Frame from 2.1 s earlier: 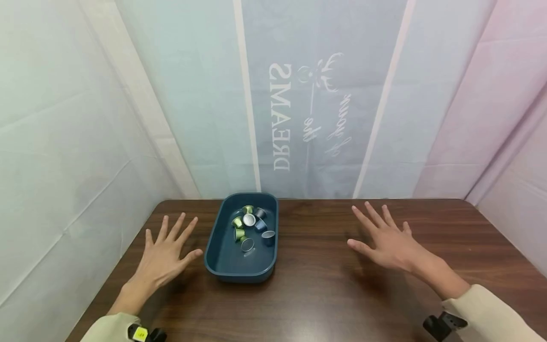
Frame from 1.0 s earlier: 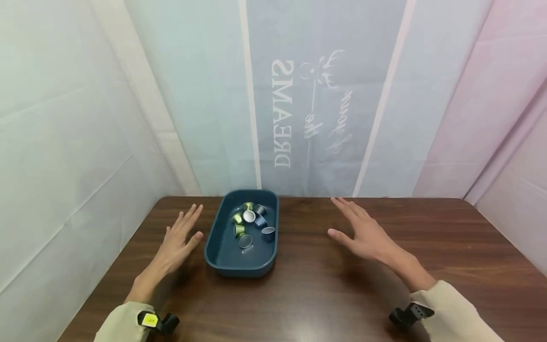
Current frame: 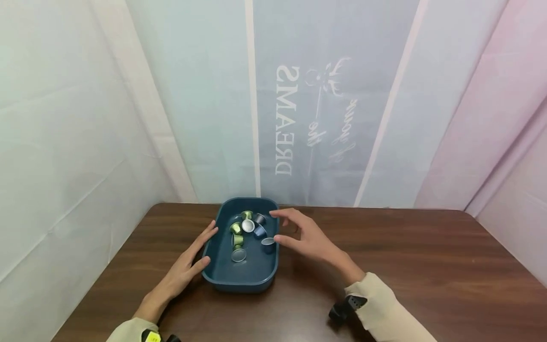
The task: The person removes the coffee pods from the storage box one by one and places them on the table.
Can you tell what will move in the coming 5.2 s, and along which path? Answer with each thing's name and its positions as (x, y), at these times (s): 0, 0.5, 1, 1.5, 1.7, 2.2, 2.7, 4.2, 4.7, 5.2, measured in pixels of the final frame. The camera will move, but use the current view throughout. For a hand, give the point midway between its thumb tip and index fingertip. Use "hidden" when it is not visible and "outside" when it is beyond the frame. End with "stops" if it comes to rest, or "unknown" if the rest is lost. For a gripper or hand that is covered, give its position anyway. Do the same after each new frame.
dark coffee pod with silver top: (239, 256) (239, 256) (239, 256) (239, 256) (239, 256) (234, 256) (233, 262) (259, 226) (285, 213) (302, 210)
right hand: (277, 228) (257, 242) (247, 246) (245, 250) (244, 255) (239, 260) (237, 265) (261, 230) (288, 216) (306, 212)

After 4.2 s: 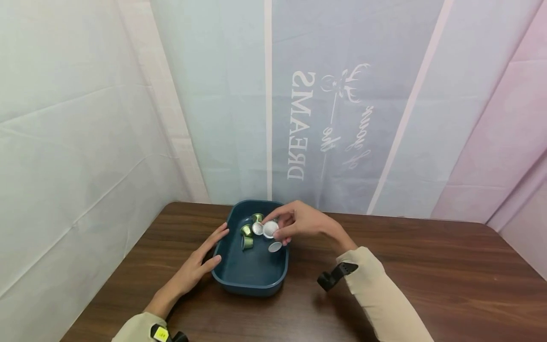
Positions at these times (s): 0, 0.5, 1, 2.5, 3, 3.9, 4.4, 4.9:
dark coffee pod with silver top: (270, 229) (296, 218) (313, 215) (309, 226) stops
right hand: (272, 233) (299, 221) (317, 217) (314, 227) (315, 228) (319, 220) (303, 217) (269, 228)

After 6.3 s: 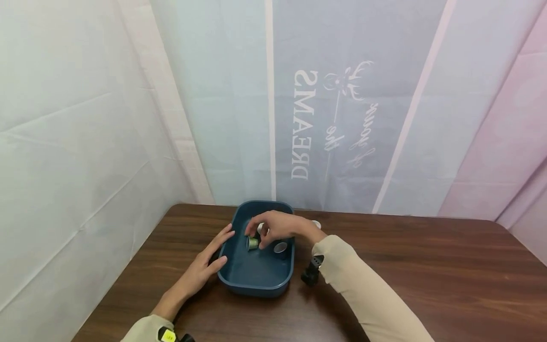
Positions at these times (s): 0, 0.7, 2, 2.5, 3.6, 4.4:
green coffee pod with silver top: (253, 243) (251, 254) (252, 244) (278, 227) (325, 236) (320, 245)
right hand: (256, 244) (252, 256) (255, 248) (284, 233) (331, 241) (326, 251)

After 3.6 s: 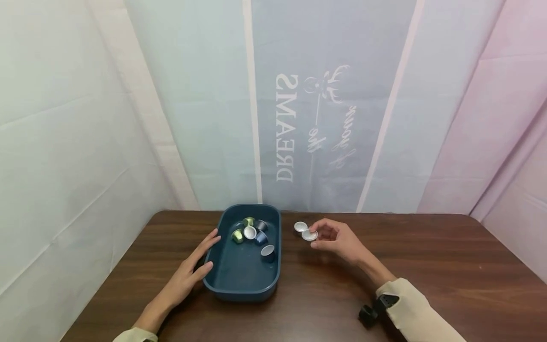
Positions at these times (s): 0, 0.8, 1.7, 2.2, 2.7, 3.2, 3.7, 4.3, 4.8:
green coffee pod with silver top: (310, 236) (306, 245) (305, 243) (304, 243) stops
right hand: (316, 240) (312, 251) (310, 249) (310, 249) (310, 249) (310, 246) (313, 236) (279, 228) (255, 224)

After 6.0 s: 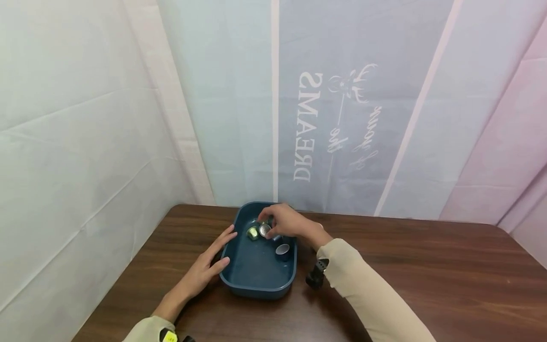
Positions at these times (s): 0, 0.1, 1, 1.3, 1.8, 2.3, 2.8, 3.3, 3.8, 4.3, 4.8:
coffee pod with shiny silver top: (265, 230) (265, 230) (263, 231) (262, 230) (263, 231) (268, 227) (284, 230) (310, 231) (334, 228) (343, 230) (337, 229)
right hand: (265, 232) (265, 232) (261, 238) (261, 236) (261, 236) (266, 232) (283, 235) (310, 234) (336, 229) (348, 230) (341, 228)

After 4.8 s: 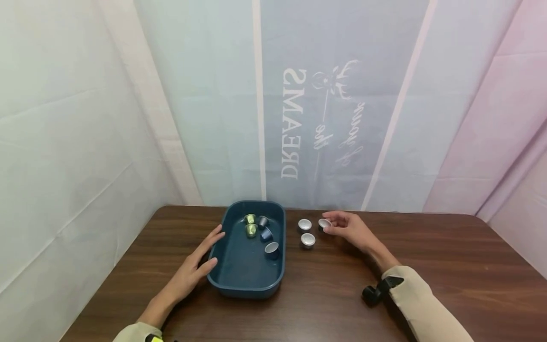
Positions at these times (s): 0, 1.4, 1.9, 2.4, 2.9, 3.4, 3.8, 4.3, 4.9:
right hand: (329, 224) (326, 228) (326, 229) (326, 228) (330, 222) (309, 226) (287, 238) (280, 242) (273, 246)

